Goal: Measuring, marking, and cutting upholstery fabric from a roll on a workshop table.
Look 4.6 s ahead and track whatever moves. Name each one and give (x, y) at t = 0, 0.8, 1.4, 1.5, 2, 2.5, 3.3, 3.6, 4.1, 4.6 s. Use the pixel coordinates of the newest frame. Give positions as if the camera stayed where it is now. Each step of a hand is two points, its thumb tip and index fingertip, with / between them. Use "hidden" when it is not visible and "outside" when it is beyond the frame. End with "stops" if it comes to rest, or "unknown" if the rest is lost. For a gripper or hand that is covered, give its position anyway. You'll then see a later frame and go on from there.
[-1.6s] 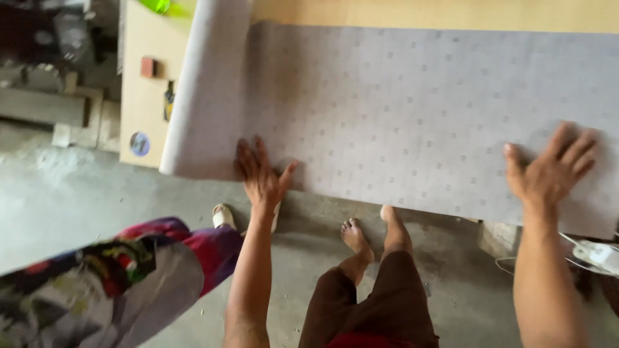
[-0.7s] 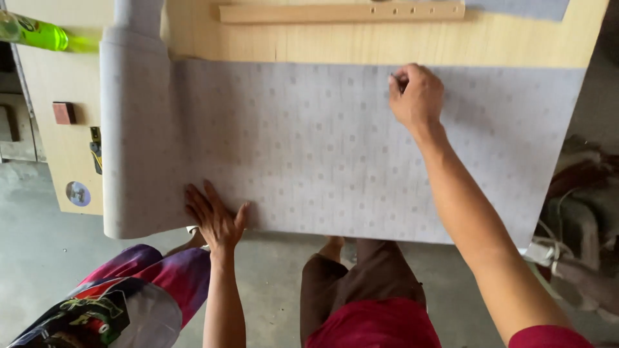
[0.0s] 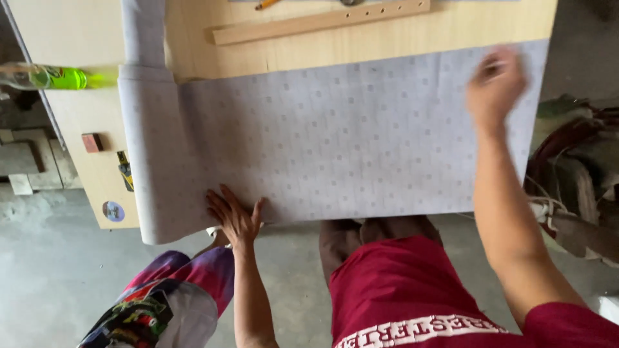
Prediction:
grey patterned fabric roll: (324, 145) (317, 149) (318, 142) (314, 143) (307, 141) (310, 144) (310, 141) (331, 133) (321, 124) (319, 130)
left hand: (263, 198)/(220, 186) (306, 197)/(267, 181) (309, 201)/(271, 181) (312, 202)/(274, 182) (323, 203)/(283, 185) (324, 204)/(283, 186) (321, 206)/(279, 192) (312, 203)/(277, 187) (312, 203)/(276, 186) (288, 200)/(254, 203)
right hand: (489, 60)/(488, 48) (442, 47)/(439, 51) (522, 118)/(540, 111) (519, 116)/(534, 110) (519, 110)/(528, 108) (517, 113)/(528, 110) (506, 182)/(515, 176) (512, 199)/(507, 196) (511, 206)/(507, 198) (511, 210)/(516, 199)

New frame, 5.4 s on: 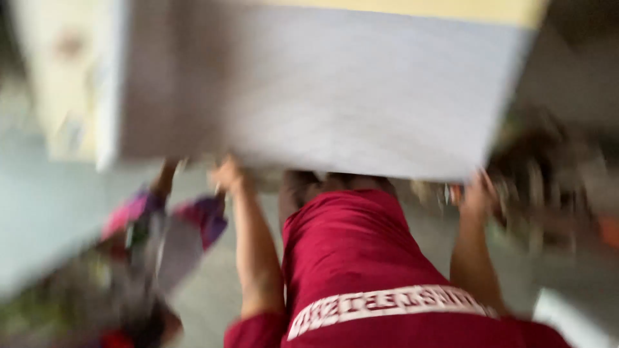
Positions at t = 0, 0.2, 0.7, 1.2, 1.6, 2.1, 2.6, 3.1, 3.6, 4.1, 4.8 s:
grey patterned fabric roll: (305, 92) (271, 88) (271, 81) (267, 82) (268, 84) (290, 92) (289, 87) (282, 88) stops
black and yellow tape measure: (69, 105) (69, 105) (69, 105) (69, 105) (69, 105) (69, 105) (69, 105) (69, 105) (61, 92) (55, 95) (157, 122)
yellow pencil: outside outside outside outside outside outside outside outside outside outside (315, 142)
left hand: (229, 159)/(214, 162) (218, 153)/(217, 159) (217, 153)/(213, 159) (218, 156)/(215, 165) (222, 160)/(216, 162) (205, 161)/(206, 165) (195, 161)/(190, 170) (70, 131)/(36, 134) (65, 99)/(50, 87) (57, 85)/(51, 87) (139, 116)/(142, 111)
right hand: (472, 177)/(483, 173) (464, 158)/(471, 157) (464, 152)/(468, 155) (492, 43)/(493, 44) (486, 30)/(490, 31) (482, 31)/(500, 27) (434, 85)/(467, 74) (330, 5)/outside outside outside (302, 150)/(302, 147)

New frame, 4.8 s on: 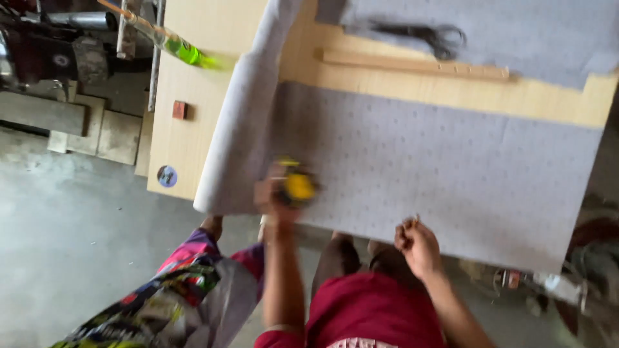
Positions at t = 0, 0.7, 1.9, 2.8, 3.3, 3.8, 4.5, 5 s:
black and yellow tape measure: (295, 187) (357, 303) (305, 244) (326, 243) (280, 226) (274, 229) (273, 235) (274, 234)
yellow pencil: (413, 224) hidden (540, 287) (479, 266) (445, 254) (320, 225) (320, 231) (320, 233)
left hand: (283, 179)/(285, 175) (380, 289)/(372, 290) (335, 234)/(321, 239) (350, 236)/(333, 238) (299, 220)/(290, 222) (288, 216)/(291, 225) (283, 218)/(285, 223) (283, 221)/(285, 227)
right hand: (403, 231)/(404, 228) (499, 231)/(494, 227) (532, 269)/(521, 275) (542, 276)/(539, 282) (439, 245)/(427, 254) (311, 220)/(308, 224) (306, 220)/(311, 224) (306, 223)/(310, 227)

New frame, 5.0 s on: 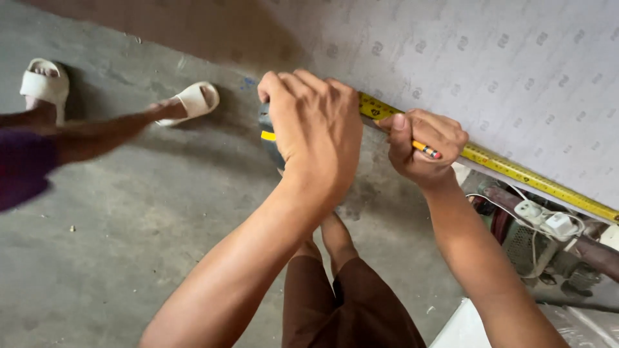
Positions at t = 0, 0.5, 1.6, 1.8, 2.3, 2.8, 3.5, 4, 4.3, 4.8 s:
black and yellow tape measure: (280, 132) (285, 132) (290, 152) (332, 218) (356, 215) outside outside outside outside outside
yellow pencil: (419, 146) (419, 146) (470, 209) (493, 250) (600, 171) outside outside outside outside outside
left hand: (316, 101)/(315, 119) (318, 101)/(314, 115) (351, 136)/(338, 139) (391, 210)/(352, 218) (472, 214)/(414, 205) outside outside outside outside outside
right hand: (401, 116)/(385, 127) (404, 117)/(385, 129) (481, 193)/(445, 204) (528, 241)/(485, 216) (609, 225)/(606, 215) outside outside outside outside outside

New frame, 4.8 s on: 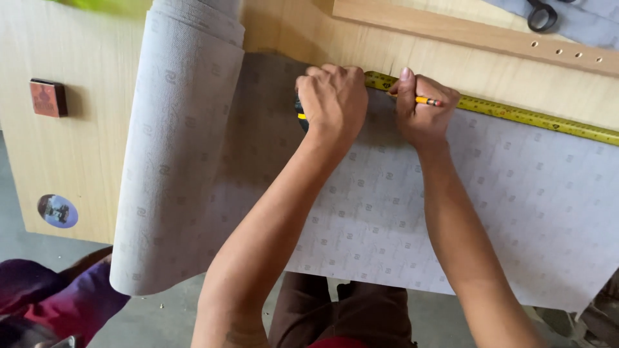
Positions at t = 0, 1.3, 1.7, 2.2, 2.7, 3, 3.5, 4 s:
black and yellow tape measure: (309, 111) (343, 138) (418, 138) (321, 20) outside outside stops
yellow pencil: (420, 100) (498, 219) (512, 232) (508, 232) (497, 229) (496, 231) (502, 228) (437, 337)
wooden straightedge with holes: (479, 36) (479, 36) (479, 36) (479, 36) (479, 36) (500, 46) (462, 143) (366, 172)
left hand: (342, 83)/(342, 94) (403, 116)/(369, 71) (512, 97)/(439, 40) outside outside (410, 45)/outside (378, 185)/(374, 176) (341, 247)/(324, 246)
right hand: (403, 72)/(390, 95) (528, 218)/(485, 207) (541, 241)/(496, 216) (538, 237)/(488, 215) (526, 232)/(484, 211) (525, 232)/(484, 212) (531, 235)/(493, 212) (455, 324)/(425, 321)

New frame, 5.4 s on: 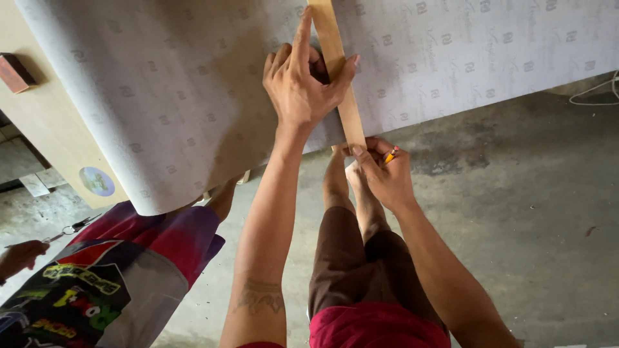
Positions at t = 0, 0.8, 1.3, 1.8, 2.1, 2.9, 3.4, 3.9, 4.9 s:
yellow pencil: (390, 157) (391, 156) (389, 146) (388, 152) (387, 151) outside outside outside (384, 133)
wooden straightedge with holes: (332, 43) (322, 4) (321, 7) (333, 33) outside outside outside outside outside
left hand: (356, 57)/(307, 15) (350, 58)/(311, 6) (351, 52)/(324, 9) unknown
right hand: (356, 148)/(350, 148) (352, 139)/(348, 150) (359, 141)/(360, 151) (356, 145)/(348, 152) (354, 146)/(347, 151) outside outside outside (371, 155)/(372, 143)

